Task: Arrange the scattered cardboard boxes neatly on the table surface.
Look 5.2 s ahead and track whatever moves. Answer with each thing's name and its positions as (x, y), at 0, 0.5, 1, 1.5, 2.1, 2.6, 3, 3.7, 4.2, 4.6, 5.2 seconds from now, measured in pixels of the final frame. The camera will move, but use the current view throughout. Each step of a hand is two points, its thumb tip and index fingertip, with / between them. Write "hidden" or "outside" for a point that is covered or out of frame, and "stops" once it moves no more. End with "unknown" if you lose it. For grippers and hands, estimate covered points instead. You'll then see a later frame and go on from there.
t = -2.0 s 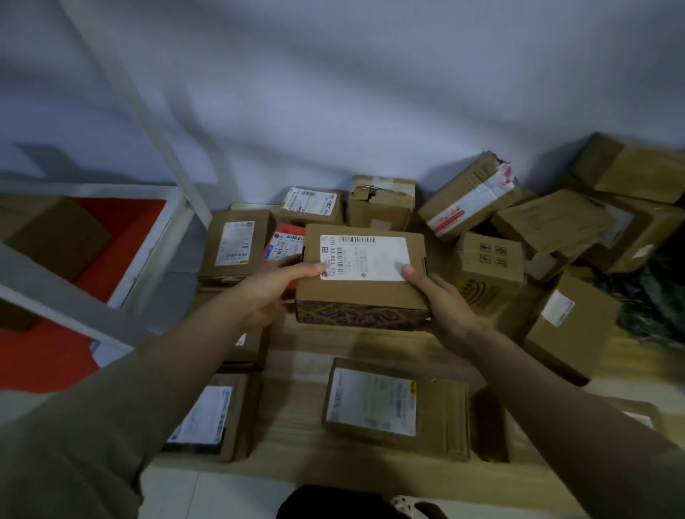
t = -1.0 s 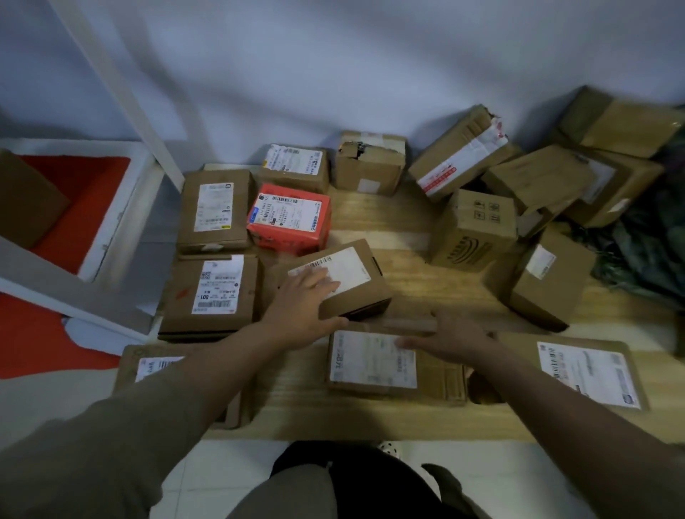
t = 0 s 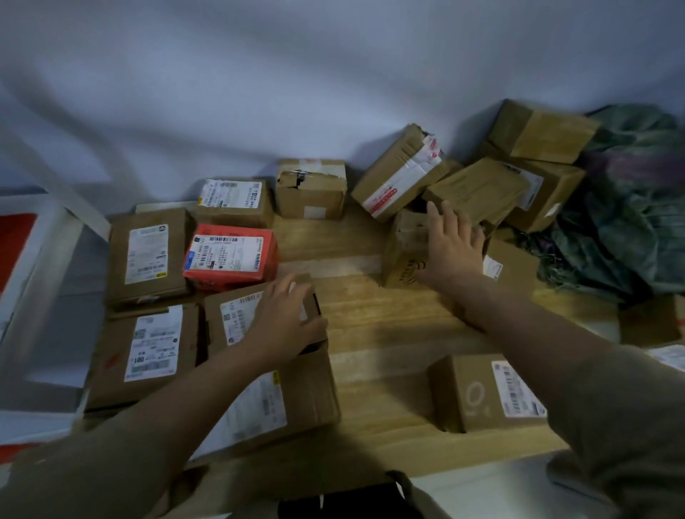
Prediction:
small cardboard box with black printed symbols: (412, 249) (393, 262) (389, 254) (341, 246) (340, 246) (323, 238) (315, 241) stops
cardboard box with red and white tape: (399, 173) (399, 173) (399, 173) (399, 173) (376, 159) (394, 143) (378, 178) (401, 277) (376, 313) (373, 320) (390, 320)
left hand: (326, 315)/(312, 278) (345, 236)/(347, 254) (364, 243)/(362, 253) (303, 271)/(294, 265) (340, 272)/(337, 220) (316, 263)/(305, 212) (327, 145)/(351, 195) (373, 272)/(369, 253) (300, 244)/(297, 236) (339, 283)/(341, 284) (359, 282)/(346, 272)
right hand: (416, 272)/(432, 202) (433, 278)/(437, 222) (443, 236)/(420, 252) (374, 251)/(380, 250) (355, 173)/(399, 149) (434, 158)/(453, 151) (381, 236)/(388, 177) (429, 234)/(414, 245) (385, 255)/(391, 256) (335, 271)/(369, 247) (391, 263)/(403, 242)

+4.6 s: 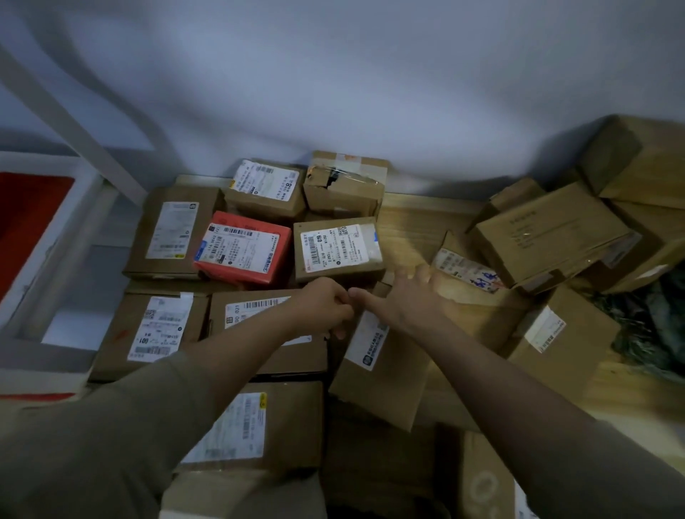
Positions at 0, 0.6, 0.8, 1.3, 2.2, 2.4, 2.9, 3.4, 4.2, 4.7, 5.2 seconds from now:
cardboard box with red and white tape: (385, 358) (408, 366) (406, 366) (365, 353) stops
small torn cardboard box: (346, 185) (346, 185) (346, 185) (346, 185) (359, 189) (357, 176) (342, 187) stops
flat cardboard box with blue-cornered label: (551, 234) (551, 234) (551, 234) (551, 234) (551, 234) (551, 234) (551, 234) (546, 235) (495, 309) (395, 442) outside
left hand: (353, 311)/(357, 311) (373, 320)/(364, 300) (340, 314)/(330, 294) (309, 282)/(301, 265) (327, 168)/(322, 165) (315, 187)/(309, 161) (342, 193)/(334, 172) (443, 266)/(432, 244) (466, 336)/(464, 318) (358, 439)/(338, 407) (312, 510)/(315, 506)
right hand: (353, 296)/(401, 270) (419, 301)/(442, 275) (416, 310)/(418, 329) (405, 258)/(409, 251) (386, 171)/(385, 177) (388, 180)/(390, 172) (413, 218)/(426, 198) (516, 258)/(515, 269) (628, 354)/(591, 337) (493, 496)/(475, 463) outside

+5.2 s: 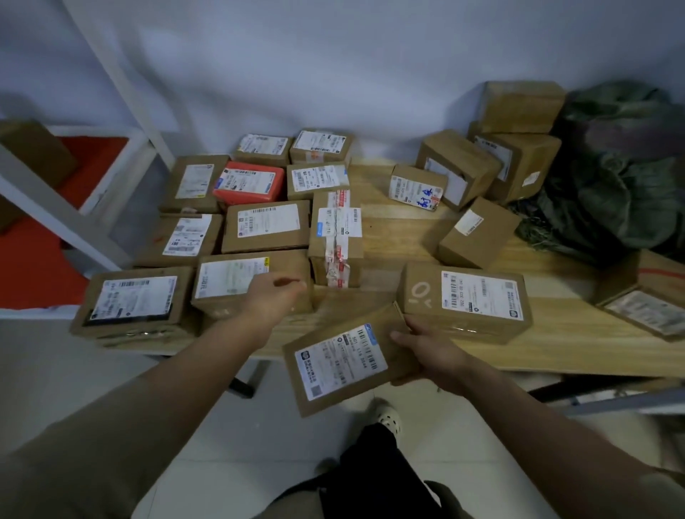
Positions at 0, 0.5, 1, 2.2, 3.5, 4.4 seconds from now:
flat cardboard box with blue-cornered label: (351, 357) (365, 311) (359, 320) stops
cardboard box with small sticker and overlapping labels: (478, 232) (478, 232) (478, 232) (481, 184) (430, 253) (430, 253)
tiny box with blue handwriting: (417, 187) (417, 187) (417, 187) (417, 187) (403, 189) (372, 174)
oblong cardboard box with pale label: (458, 168) (458, 168) (458, 168) (458, 168) (458, 168) (432, 150)
left hand: (304, 284)/(306, 281) (315, 281)/(318, 277) (383, 239)/(389, 236) (478, 133)/(479, 176) (363, 173)/(363, 166) (389, 196)/(391, 178)
right hand: (392, 332)/(384, 319) (411, 310)/(416, 303) (485, 239)/(484, 233) (499, 213)/(516, 190) (406, 186)/(421, 187) (434, 154)/(467, 141)

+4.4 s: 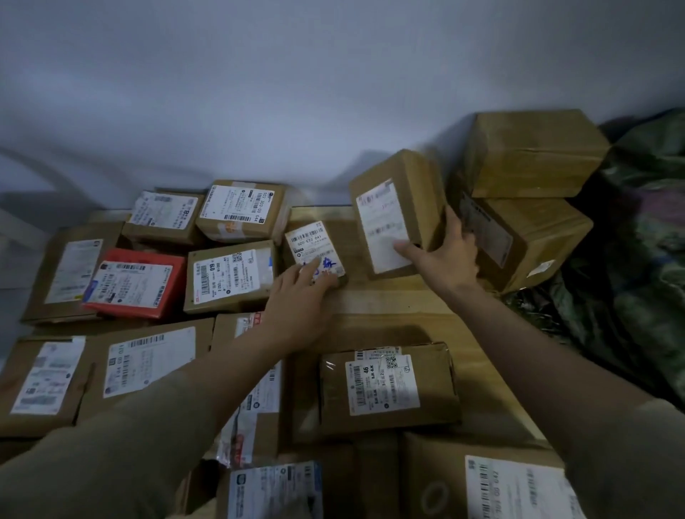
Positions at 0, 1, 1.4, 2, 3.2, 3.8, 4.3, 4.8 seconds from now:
tiny box with blue handwriting: (314, 251) (303, 214) (298, 224) stops
oblong cardboard box with pale label: (398, 213) (352, 218) stops
cardboard box wrapped in yellowish tape: (533, 153) (533, 155) (524, 157) (501, 160) (337, 298) stops
large cardboard box with small end sticker: (524, 238) (524, 238) (524, 238) (524, 238) (524, 238) (448, 260) (467, 241) (451, 252)
left hand: (331, 303)/(335, 269) (337, 256)/(324, 247) (477, 183)/(442, 179) (438, 136)/(452, 187) (319, 300)/(309, 285) (465, 283)/(441, 290) (489, 237)/(467, 247) (449, 256)/(432, 257)
right hand: (393, 243)/(446, 209) (484, 188)/(534, 158) (574, 143)/(603, 171) (545, 197)/(606, 124) (394, 305)/(404, 261) (487, 275)/(498, 278) (492, 314)/(527, 284) (553, 291)/(588, 243)

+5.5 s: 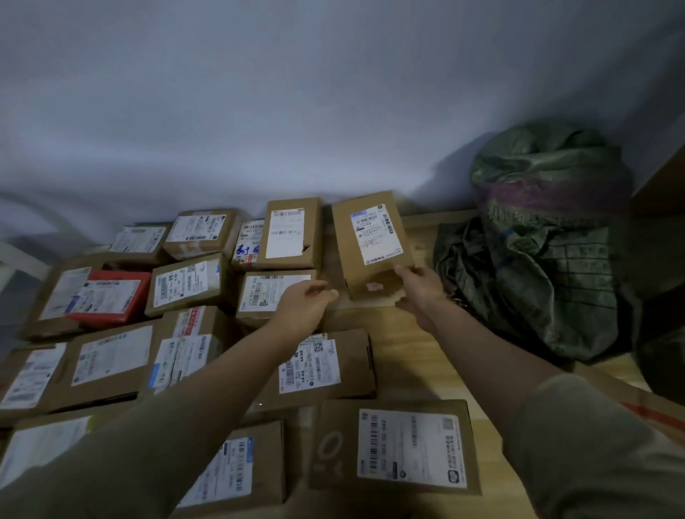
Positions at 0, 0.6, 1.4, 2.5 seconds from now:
large cardboard box with small end sticker: (371, 242) (351, 238) stops
cardboard box with white circle mark: (394, 446) (394, 446) (351, 464) (380, 513)
small cardboard box with red stripe: (637, 405) (637, 405) (637, 405) (510, 370)
left hand: (334, 290)/(327, 281) (390, 357)/(378, 324) (348, 501)/(363, 396) (571, 434)/(511, 387)
right hand: (396, 264)/(403, 267) (436, 326)/(441, 321) (413, 427)/(425, 414) (592, 412)/(554, 405)

